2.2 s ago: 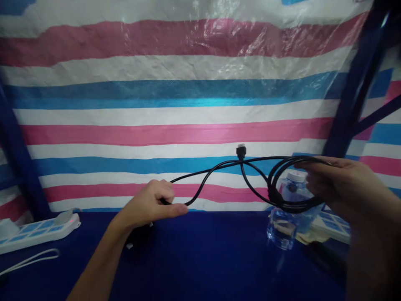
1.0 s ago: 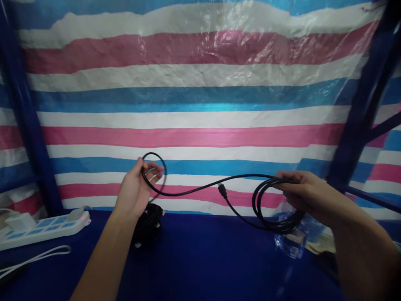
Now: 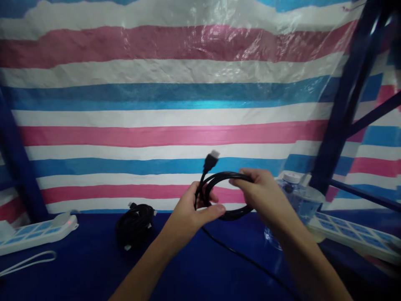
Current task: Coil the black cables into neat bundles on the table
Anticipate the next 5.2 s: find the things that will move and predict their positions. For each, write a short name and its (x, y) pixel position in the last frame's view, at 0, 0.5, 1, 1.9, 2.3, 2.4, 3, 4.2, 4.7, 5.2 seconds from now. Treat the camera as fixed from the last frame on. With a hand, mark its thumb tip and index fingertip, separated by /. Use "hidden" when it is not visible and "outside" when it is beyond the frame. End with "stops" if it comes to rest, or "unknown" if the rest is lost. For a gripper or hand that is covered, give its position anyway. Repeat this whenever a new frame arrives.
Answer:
black HDMI cable: (222, 194) (177, 183) (171, 176) (164, 172) (186, 182) (195, 191) (197, 194) (193, 195) (206, 213) (214, 215)
left hand: (220, 198)/(215, 190) (165, 164)/(154, 190) (175, 187)/(160, 196) (149, 158)/(153, 174) (161, 165)/(159, 185) (178, 173)/(168, 192) (181, 171)/(184, 188) (176, 170)/(168, 198) (198, 182)/(183, 205) (199, 180)/(206, 203)
right hand: (229, 180)/(240, 189) (197, 209)/(199, 179) (208, 175)/(213, 187) (151, 253)/(159, 266) (201, 174)/(201, 165) (200, 180)/(201, 168) (207, 171)/(201, 186) (233, 161)/(223, 165) (214, 181)/(210, 177) (212, 191)/(217, 199)

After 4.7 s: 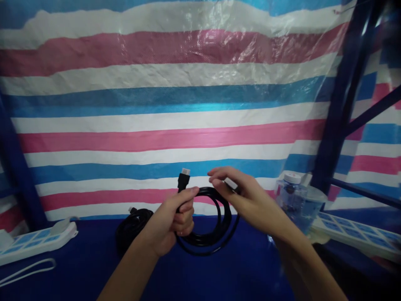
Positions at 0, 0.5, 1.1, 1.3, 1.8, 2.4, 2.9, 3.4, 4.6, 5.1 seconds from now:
black HDMI cable: (206, 217) (214, 219) (193, 216) (170, 191) (191, 217) (191, 212) (196, 192) (196, 193) (199, 201) (215, 186)
left hand: (197, 186)/(182, 210) (198, 183)/(206, 207) (183, 174)/(177, 193) (147, 163)/(153, 177) (191, 188)/(183, 209) (190, 221)/(193, 197) (173, 186)/(191, 202) (173, 180)/(178, 206) (176, 179)/(188, 194) (197, 191)/(205, 195)
right hand: (213, 185)/(209, 180) (211, 194)/(217, 202) (194, 201)/(195, 193) (205, 184)/(201, 181) (191, 203)/(188, 181) (197, 207)/(192, 185) (206, 183)/(217, 185) (208, 187)/(202, 172) (211, 178)/(202, 190) (242, 164)/(227, 173)

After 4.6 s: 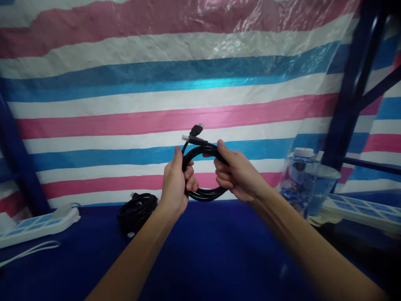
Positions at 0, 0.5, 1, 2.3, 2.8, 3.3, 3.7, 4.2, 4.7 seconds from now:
black HDMI cable: (204, 167) (222, 150) (213, 153) (213, 157) (201, 165) (183, 160) (197, 160) (192, 163) (197, 165)
left hand: (178, 146)/(192, 163) (202, 156)/(210, 161) (195, 152)/(202, 161) (188, 172)/(189, 168) (182, 147)/(189, 150) (162, 137)/(159, 159) (184, 146)/(183, 154) (178, 149)/(180, 157) (185, 155)/(185, 159)
right hand: (217, 139)/(207, 156) (252, 122)/(234, 137) (228, 134)/(219, 147) (236, 133)/(229, 146) (225, 137)/(216, 149) (206, 148)/(198, 153) (199, 169)/(200, 165) (200, 171)/(207, 165) (204, 178)/(204, 166)

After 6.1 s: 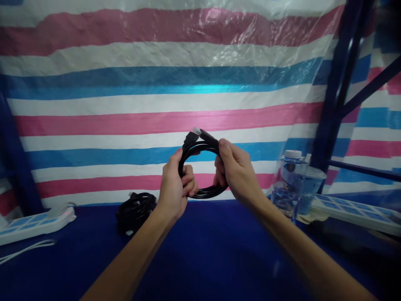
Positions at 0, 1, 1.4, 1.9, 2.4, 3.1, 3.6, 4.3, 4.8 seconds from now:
black HDMI cable: (203, 166) (199, 167) (195, 166) (193, 167) (199, 163) (202, 166) (201, 172) stops
left hand: (182, 148)/(195, 168) (193, 155)/(184, 148) (185, 157)/(172, 152) (187, 158)/(173, 145) (191, 159)/(184, 145) (196, 161)/(189, 150) (196, 162)/(194, 163) (187, 147)/(188, 163) (182, 148)/(181, 162)
right hand: (221, 141)/(220, 162) (224, 137)/(220, 152) (220, 142)/(221, 155) (199, 154)/(208, 150) (201, 157)/(211, 154) (203, 160)/(214, 160) (203, 162)/(212, 163) (204, 157)/(206, 142) (199, 164)/(199, 162)

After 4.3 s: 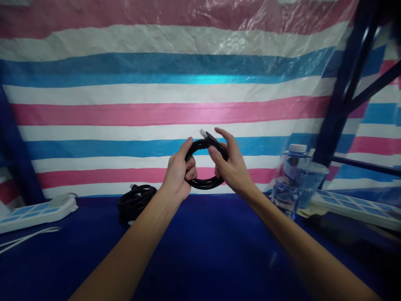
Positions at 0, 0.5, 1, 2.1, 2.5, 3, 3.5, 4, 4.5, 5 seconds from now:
black HDMI cable: (206, 162) (205, 162) (202, 162) (203, 163) (207, 155) (205, 163) (204, 164) (205, 172) (209, 177) (208, 180)
left hand: (192, 135)/(193, 152) (187, 135)/(185, 151) (187, 136)/(183, 148) (197, 149)/(194, 156) (192, 143)/(199, 151) (187, 146)/(185, 165) (187, 147)/(184, 168) (196, 143)/(183, 163) (203, 148)/(193, 170) (201, 151)/(189, 171)
right hand: (210, 146)/(211, 131) (204, 152)/(204, 150) (206, 153)/(208, 136) (207, 151)/(210, 144) (217, 146)/(221, 146) (210, 155)/(204, 150) (213, 149)/(211, 135) (221, 145)/(212, 146) (218, 148)/(226, 153) (217, 155)/(213, 163)

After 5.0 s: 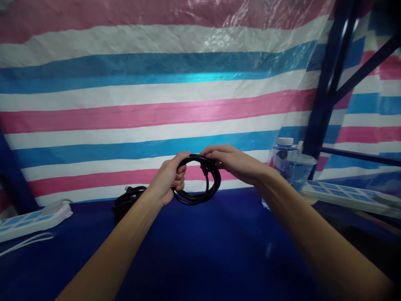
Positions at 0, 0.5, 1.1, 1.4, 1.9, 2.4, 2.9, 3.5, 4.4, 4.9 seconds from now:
black HDMI cable: (196, 178) (191, 176) (187, 175) (189, 173) (186, 157) (187, 155) (184, 159) (185, 154) (172, 150) (174, 149)
left hand: (189, 150)/(177, 170) (186, 149)/(184, 166) (186, 148)/(186, 162) (187, 145)/(186, 159) (165, 128)/(175, 145) (168, 135)/(170, 149) (166, 138)/(172, 152) (162, 134)/(167, 148) (160, 136)/(163, 159) (149, 133)/(156, 155)
right hand: (204, 154)/(201, 161) (202, 151)/(205, 164) (204, 156)/(203, 163) (198, 172)/(189, 155) (204, 163)/(198, 151) (206, 134)/(197, 149) (201, 140)/(190, 134) (208, 133)/(199, 145) (181, 174)/(185, 153) (189, 150)/(194, 145)

